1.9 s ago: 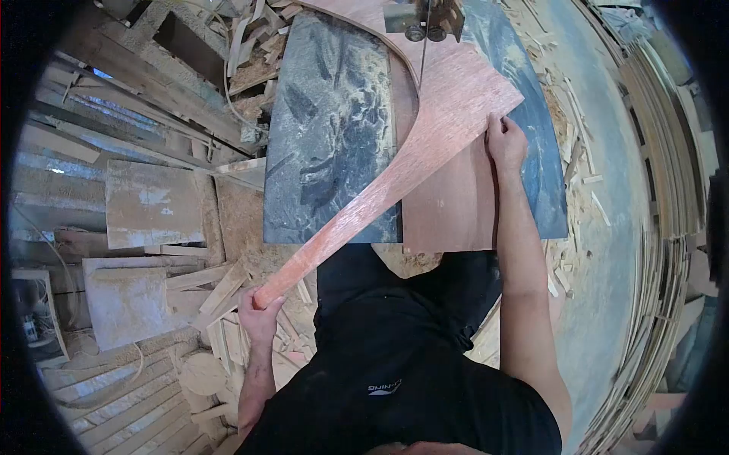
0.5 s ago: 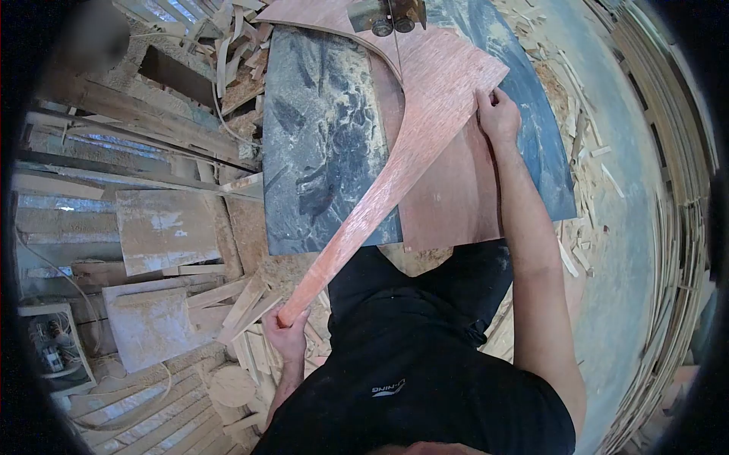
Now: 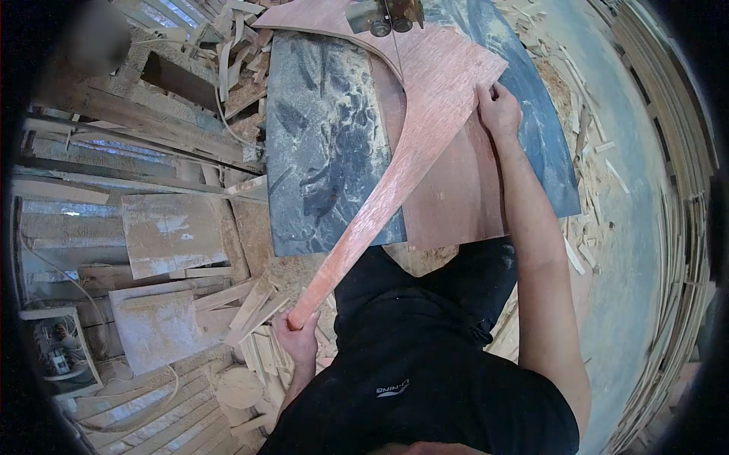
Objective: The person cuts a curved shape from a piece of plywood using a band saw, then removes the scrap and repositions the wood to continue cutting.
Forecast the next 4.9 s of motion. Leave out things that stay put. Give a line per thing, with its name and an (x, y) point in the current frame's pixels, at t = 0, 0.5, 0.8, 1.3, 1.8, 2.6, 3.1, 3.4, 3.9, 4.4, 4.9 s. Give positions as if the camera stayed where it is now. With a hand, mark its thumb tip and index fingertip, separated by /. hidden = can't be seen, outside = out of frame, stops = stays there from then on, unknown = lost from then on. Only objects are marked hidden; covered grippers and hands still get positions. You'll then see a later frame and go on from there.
right hand: (479, 87)/(488, 95) (477, 83)/(487, 87) (478, 84)/(486, 91) (477, 82)/(485, 87) stops

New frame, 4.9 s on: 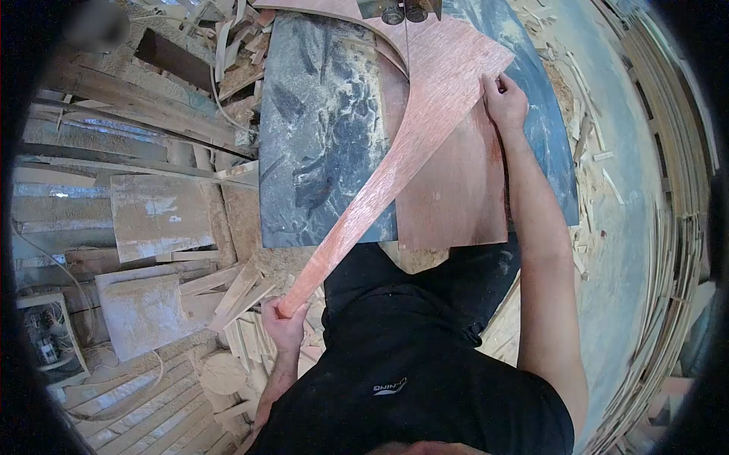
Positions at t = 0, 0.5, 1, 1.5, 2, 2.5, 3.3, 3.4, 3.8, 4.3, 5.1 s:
left hand: (305, 305)/(284, 301) (304, 304)/(283, 300) (304, 303)/(284, 299) (304, 303)/(282, 298) (306, 304)/(288, 294) (308, 305)/(290, 293) (313, 304)/(295, 293) (313, 304)/(295, 293) (310, 305)/(293, 297) (311, 304)/(295, 293) (314, 303)/(299, 294)
right hand: (484, 77)/(493, 82) (484, 76)/(494, 85) (482, 75)/(493, 73) (483, 76)/(493, 81) (468, 86)/(481, 83) (468, 84)/(481, 79) (469, 79)/(481, 77) stops

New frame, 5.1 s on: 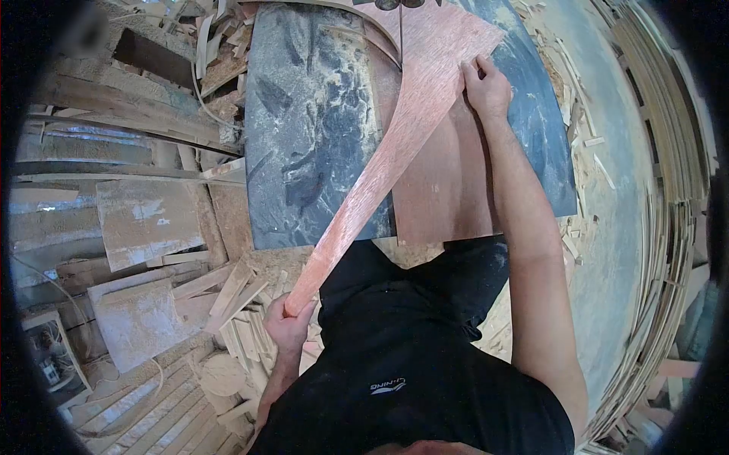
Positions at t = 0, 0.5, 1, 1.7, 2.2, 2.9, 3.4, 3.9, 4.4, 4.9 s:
curved L-shaped plywood piece: (431, 74) (431, 72) (432, 71) (430, 70) (431, 70) (427, 72) (426, 69) (426, 71) (429, 63) (454, 57)
left hand: (311, 304)/(295, 296) (313, 304)/(296, 296) (313, 305)/(295, 297) (315, 304)/(298, 296) (317, 304)/(301, 296) (314, 303)/(299, 295) (317, 301)/(299, 293) (316, 304)/(297, 294) (316, 305)/(295, 296) (326, 302)/(298, 291)
right hand: (463, 64)/(476, 61) (465, 63)/(475, 61) (465, 65)/(475, 64) (463, 61)/(476, 55) (463, 62)/(474, 56) (441, 78)/(466, 64) (441, 78)/(467, 65) (440, 80)/(465, 67) (468, 43)/(488, 47) (501, 24)/(501, 29)

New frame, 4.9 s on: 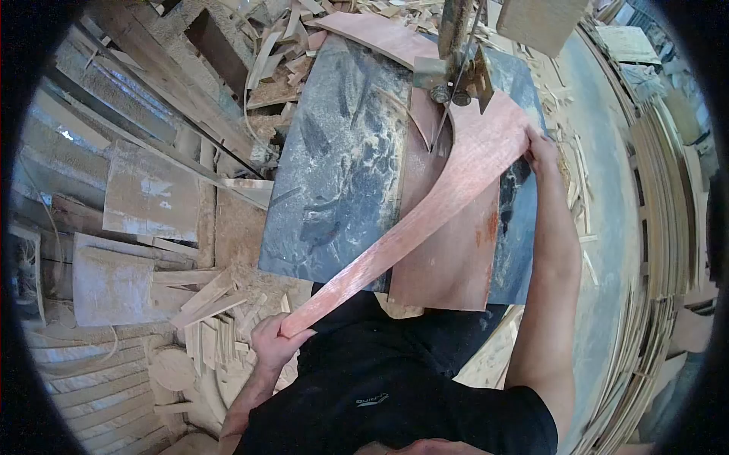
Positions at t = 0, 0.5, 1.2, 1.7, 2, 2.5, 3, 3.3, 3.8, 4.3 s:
curved L-shaped plywood piece: (478, 154) (548, 283) (501, 309) (506, 315) (532, 343) (550, 332) (551, 327) (559, 307) (574, 200) (568, 170)
left hand: (312, 334)/(290, 317) (283, 269)/(278, 264) (319, 186)/(317, 175) (316, 183)/(321, 172) (305, 158)/(304, 139) (337, 195)/(348, 178) (354, 254)/(346, 228) (365, 254)/(353, 219) (388, 197)/(368, 169) (404, 180)/(379, 155)
right hand: (526, 125)/(525, 130) (579, 302)/(576, 304) (569, 380)/(562, 372) (591, 343)/(583, 333) (618, 385)/(622, 366) (586, 355)/(591, 343) (587, 342)/(581, 344) (596, 310)/(589, 331) (601, 198)/(603, 220) (598, 167)/(603, 187)

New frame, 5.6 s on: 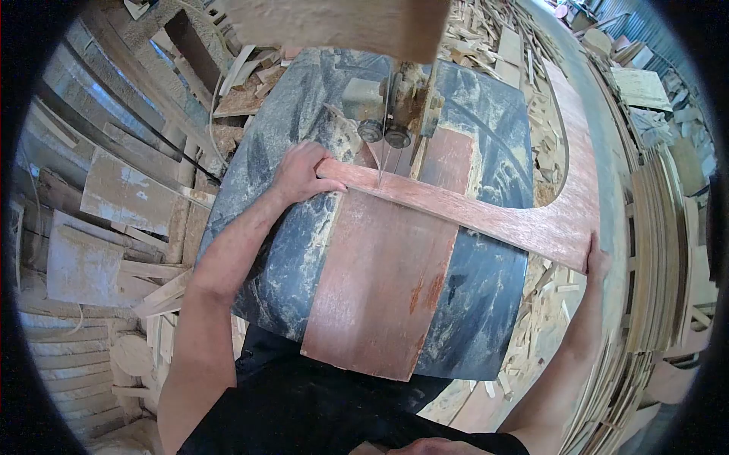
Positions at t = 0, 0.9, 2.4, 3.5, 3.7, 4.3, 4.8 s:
curved L-shaped plywood piece: (560, 227) (555, 302) outside (329, 426) (327, 427) (331, 425) (336, 424)
left hand: (343, 192)/(328, 161) (279, 104)/(282, 105) (315, 403)/(350, 394) (319, 295)/(323, 263) (319, 295)/(319, 261) (324, 286)/(323, 254) (324, 288)/(325, 256)
right hand: (593, 231)/(594, 255) (585, 321)/(576, 343) outside outside outside outside outside

